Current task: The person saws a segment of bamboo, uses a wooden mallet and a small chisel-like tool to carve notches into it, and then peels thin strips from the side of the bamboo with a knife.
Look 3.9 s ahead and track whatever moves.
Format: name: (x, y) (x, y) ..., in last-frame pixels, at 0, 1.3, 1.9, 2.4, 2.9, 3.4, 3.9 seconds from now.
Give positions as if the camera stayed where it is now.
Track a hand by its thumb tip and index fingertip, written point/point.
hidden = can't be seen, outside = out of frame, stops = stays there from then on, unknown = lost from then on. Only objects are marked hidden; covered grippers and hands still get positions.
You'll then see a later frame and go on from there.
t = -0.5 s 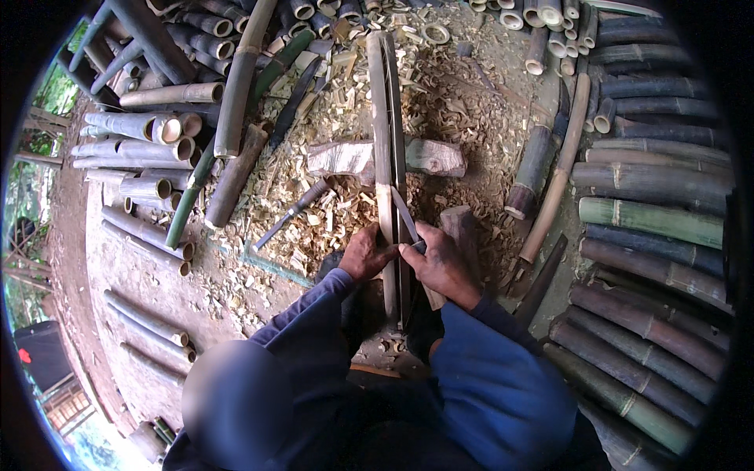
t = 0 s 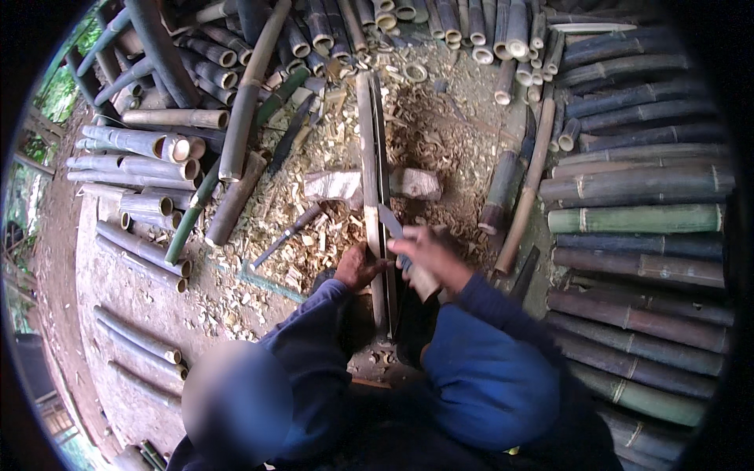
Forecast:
curved knife with wooden handle: (404, 254) (406, 254) (396, 247) (417, 221) (413, 264) (407, 239) (416, 256)
right hand: (394, 240)/(398, 245) (394, 252)/(397, 252) (384, 242)/(388, 239) (412, 213)/(408, 217) (413, 252)/(400, 247) (407, 223)/(395, 227) (417, 243)/(402, 236)

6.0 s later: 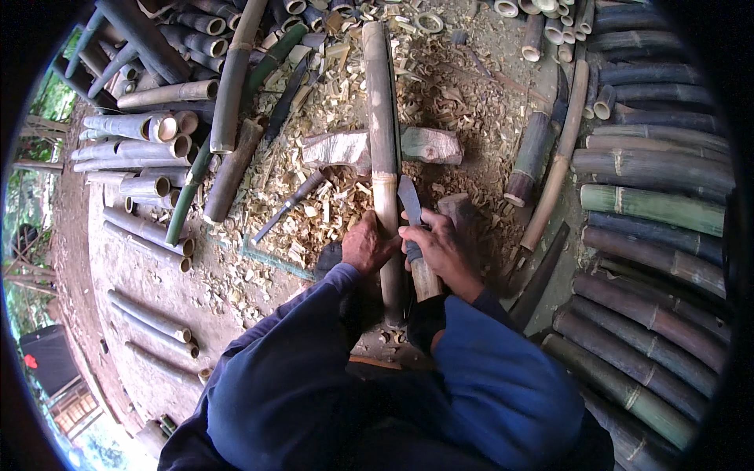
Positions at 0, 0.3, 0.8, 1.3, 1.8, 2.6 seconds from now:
curved knife with wooden handle: (416, 238) (440, 215) (414, 241) (408, 218) (409, 205) (459, 94)
left hand: (403, 237)/(375, 224) (406, 238)/(376, 225) (393, 243)/(389, 229) stops
right hand: (405, 228)/(405, 221) (419, 199)/(414, 202) (401, 239)/(407, 228) (401, 217)/(405, 210) (399, 211)/(406, 204) (430, 73)/(444, 75)

